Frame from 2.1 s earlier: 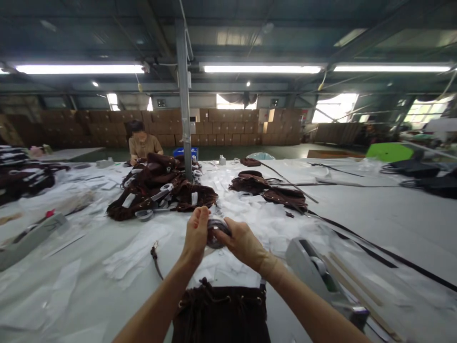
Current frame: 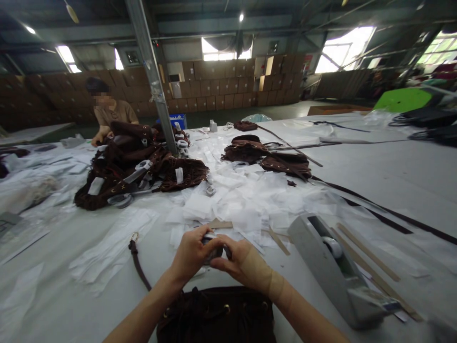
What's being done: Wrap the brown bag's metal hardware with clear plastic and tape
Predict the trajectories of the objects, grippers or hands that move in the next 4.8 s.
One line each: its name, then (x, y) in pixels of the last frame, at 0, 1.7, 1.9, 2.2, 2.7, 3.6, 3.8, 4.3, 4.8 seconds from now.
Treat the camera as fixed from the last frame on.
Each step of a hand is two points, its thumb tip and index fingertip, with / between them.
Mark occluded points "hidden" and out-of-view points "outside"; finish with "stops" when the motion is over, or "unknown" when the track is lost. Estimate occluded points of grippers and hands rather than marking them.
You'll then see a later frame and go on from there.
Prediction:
brown suede drawstring bag: (216, 318) (216, 318) (216, 318) (216, 318) (216, 318) (197, 322) (201, 328) stops
coiled plastic-wrapped strap: (216, 250) (208, 264) (207, 273) (215, 263) (214, 265) (216, 273) (210, 285) (212, 288) (208, 280)
tan and white cardboard strip: (220, 225) (220, 225) (220, 225) (220, 225) (220, 225) (220, 225) (220, 225) (220, 225) (199, 233)
right hand: (213, 258)/(215, 250) (211, 267)/(219, 250) (210, 276)/(218, 258) (215, 266)/(221, 254) (215, 254)/(221, 249) (227, 303)/(226, 281) (225, 289)/(219, 272) (217, 250)/(211, 253) (201, 226)/(198, 226)

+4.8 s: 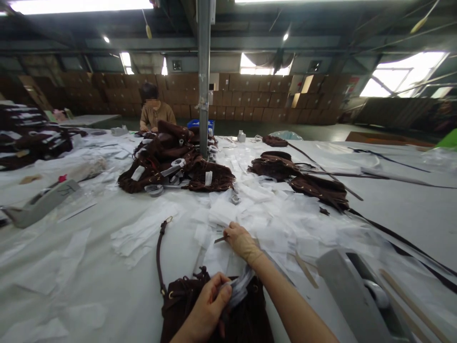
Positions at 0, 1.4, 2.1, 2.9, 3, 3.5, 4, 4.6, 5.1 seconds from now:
coiled plastic-wrapped strap: (236, 289) (225, 291) (236, 317) (234, 321) (233, 320) (227, 301) (230, 302) (228, 303) (236, 302)
tan and white cardboard strip: (221, 239) (251, 308) (236, 299) (218, 290) (218, 290) (217, 271) (221, 268) (218, 272) (223, 274)
left hand: (233, 283)/(232, 289) (221, 273)/(218, 279) (236, 321)/(232, 313) (236, 324)/(225, 315) (233, 319)/(220, 306) (233, 291)/(200, 247) (240, 294)/(204, 242) (242, 315)/(205, 247) (244, 320)/(211, 246)
right hand: (226, 233)/(223, 232) (261, 319)/(259, 326) (238, 325)/(231, 331) (231, 324)/(222, 327) (228, 340)/(221, 326) (233, 314)/(226, 300) (234, 312)/(231, 297) (229, 318)/(225, 305) (241, 325)/(234, 312)

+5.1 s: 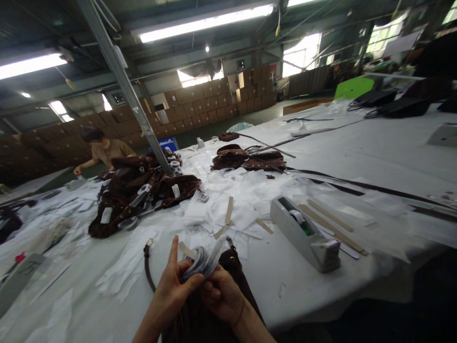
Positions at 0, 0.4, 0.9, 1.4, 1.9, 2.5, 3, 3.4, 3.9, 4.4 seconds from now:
coiled plastic-wrapped strap: (199, 264) (200, 271) (203, 266) (197, 267) (198, 268) (190, 268) (195, 267) (191, 273) stops
tan and white cardboard strip: (187, 252) (197, 258) (195, 255) (185, 252) (190, 252) (195, 267) (197, 276) (189, 255) (192, 256) (192, 260)
tan and white cardboard strip: hidden hidden hidden (214, 265) (215, 268) (226, 264) (270, 237) stops
left hand: (202, 270)/(175, 237) (206, 283)/(189, 240) (206, 272)/(205, 267) (195, 261)/(199, 256) (197, 261)/(200, 262) (188, 256)/(193, 259) (191, 262)/(193, 261) (192, 267)/(192, 263) (193, 257)/(198, 268) (193, 257)/(195, 264)
right hand: (204, 275)/(200, 271) (207, 268)/(200, 273) (203, 266)/(203, 282) (208, 267)/(205, 261) (204, 267)/(206, 273) (248, 265)/(244, 263) (211, 283)/(201, 273) (201, 266)/(198, 265) (197, 260)/(199, 258) (203, 269)/(192, 254)

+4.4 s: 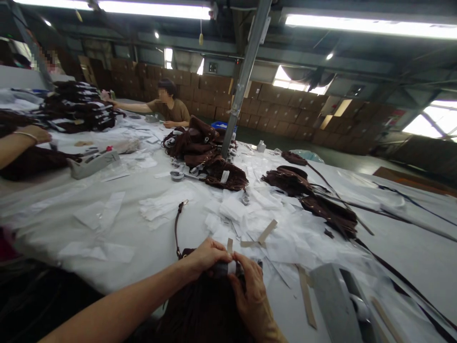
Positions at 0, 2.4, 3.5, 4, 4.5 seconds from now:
coiled plastic-wrapped strap: (224, 270) (225, 281) (225, 293) (224, 293) (221, 293)
tan and white cardboard strip: (231, 257) (232, 270) (227, 278) (224, 278) (222, 278)
right hand: (236, 273)/(237, 254) (240, 275)/(233, 261) (353, 326)/(358, 306) outside outside

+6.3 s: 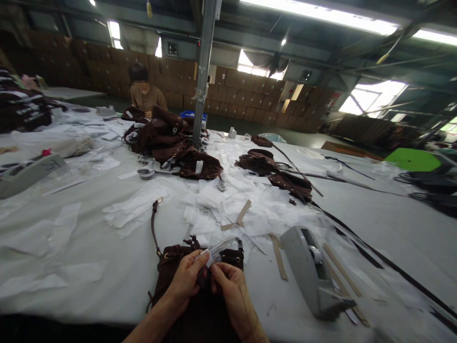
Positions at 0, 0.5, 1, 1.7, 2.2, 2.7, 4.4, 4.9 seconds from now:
coiled plastic-wrapped strap: (207, 268) (206, 267) (208, 263) (213, 265) (214, 269) (216, 275) (253, 255) (253, 255)
tan and white cardboard strip: (208, 258) (206, 262) (206, 257) (211, 264) (212, 270) (218, 275) (255, 255) (255, 255)
small translucent plastic sleeve: hidden hidden hidden hidden hidden hidden (410, 312) (403, 299)
left hand: (211, 251)/(208, 264) (213, 260)/(211, 269) (215, 261)/(214, 263) (221, 267)/(208, 239) (221, 268)/(209, 243) (227, 272)/(224, 251) unknown
right hand: (211, 264)/(206, 275) (209, 262)/(210, 271) (220, 269)/(227, 252) (228, 272)/(234, 253) (229, 267)/(226, 251) (227, 279)/(219, 260) (379, 289)/(382, 293) (445, 299)/(430, 297)

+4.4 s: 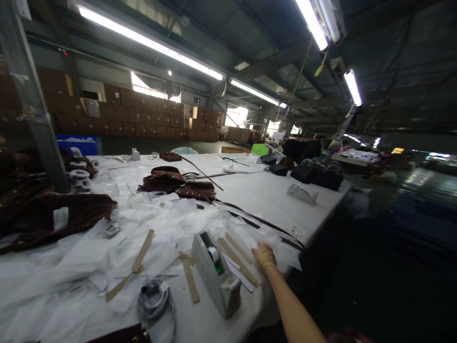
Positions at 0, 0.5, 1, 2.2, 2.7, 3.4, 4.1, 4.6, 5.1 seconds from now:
small translucent plastic sleeve: (268, 246) (260, 243) (117, 296) hidden outside outside outside outside outside
right hand: (254, 242)/(256, 243) (269, 230)/(268, 232) (85, 331)/(112, 304) unknown

